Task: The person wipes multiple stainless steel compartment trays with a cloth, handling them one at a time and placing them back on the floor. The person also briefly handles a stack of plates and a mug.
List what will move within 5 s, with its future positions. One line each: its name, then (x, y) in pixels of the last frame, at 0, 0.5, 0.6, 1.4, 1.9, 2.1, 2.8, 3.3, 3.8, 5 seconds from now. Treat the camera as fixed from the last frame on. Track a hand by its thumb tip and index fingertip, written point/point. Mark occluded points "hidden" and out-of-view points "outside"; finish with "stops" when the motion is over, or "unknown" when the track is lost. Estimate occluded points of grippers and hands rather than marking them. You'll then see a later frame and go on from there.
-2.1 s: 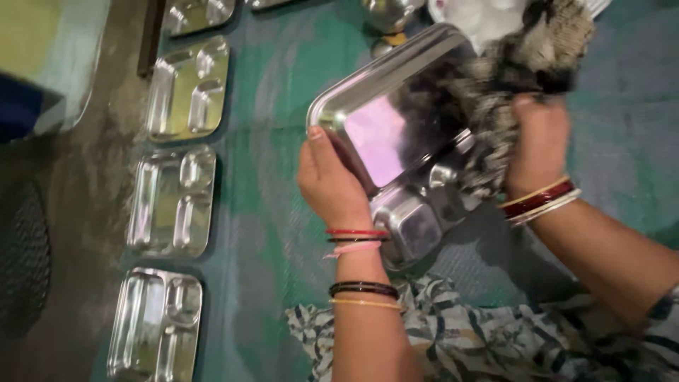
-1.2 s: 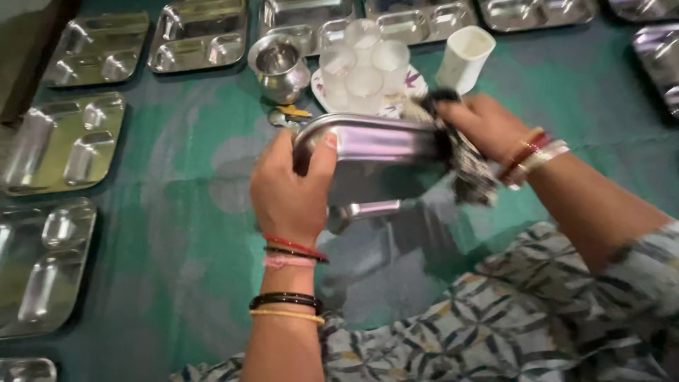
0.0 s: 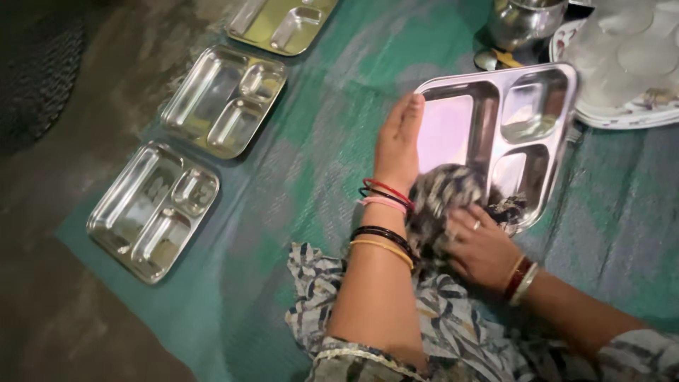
steel compartment tray: (490, 146) (520, 125) (526, 123) (531, 143) (530, 121) (557, 133) (600, 163) (645, 205) outside outside
black floral cloth: (451, 212) (461, 131) (468, 127) (587, 90) (581, 126) (586, 158) (594, 216) (600, 242) stops
left hand: (417, 100)/(422, 95) (420, 90)/(425, 93) (419, 91)/(422, 95) (404, 107)/(415, 123) (381, 121)/(386, 113) (385, 124)/(389, 115) (404, 136)/(406, 121) (463, 120)/(480, 123) outside outside
right hand: (450, 256)/(443, 232) (467, 174)/(461, 158) (476, 158)/(475, 140) (645, 76)/(671, 45) (587, 152)/(611, 97) (582, 183)/(583, 131) (616, 244)/(610, 205) outside outside outside

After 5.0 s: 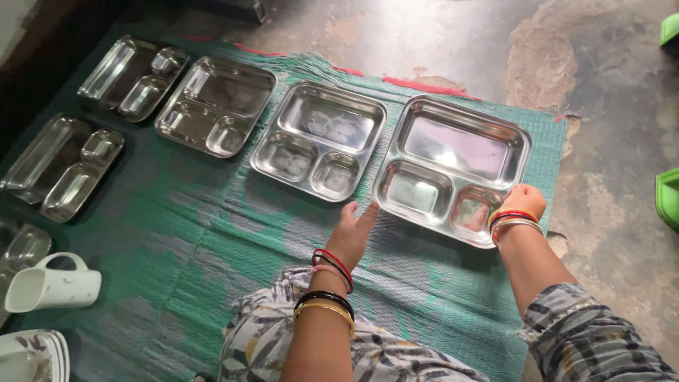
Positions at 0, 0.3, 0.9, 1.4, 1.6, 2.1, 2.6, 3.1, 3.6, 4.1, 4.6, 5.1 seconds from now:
steel compartment tray: (453, 172) (459, 170) (466, 179) (457, 186) (455, 188) (452, 202) (427, 241) hidden hidden hidden hidden hidden
clear ribbed glass: outside outside outside outside outside outside outside outside outside outside outside (95, 378)
bunch of clear ribbed glasses: outside outside outside outside outside outside outside outside outside outside outside (125, 314)
left hand: (374, 204)/(351, 203) (382, 198)/(360, 198) (332, 189)/(330, 190) (296, 207)/(303, 206) (286, 214)/(293, 212) (266, 227)/(277, 222) (166, 312)/(189, 289) outside outside outside outside (121, 381)/(114, 381)
right hand: (518, 189)/(510, 190) (521, 180)/(525, 180) (434, 195)/(444, 172) (405, 222)/(415, 214) (405, 223)/(415, 217) (396, 231)/(409, 212) (233, 289)/(231, 267) outside outside outside (17, 376)/outside (142, 309)/(132, 299)

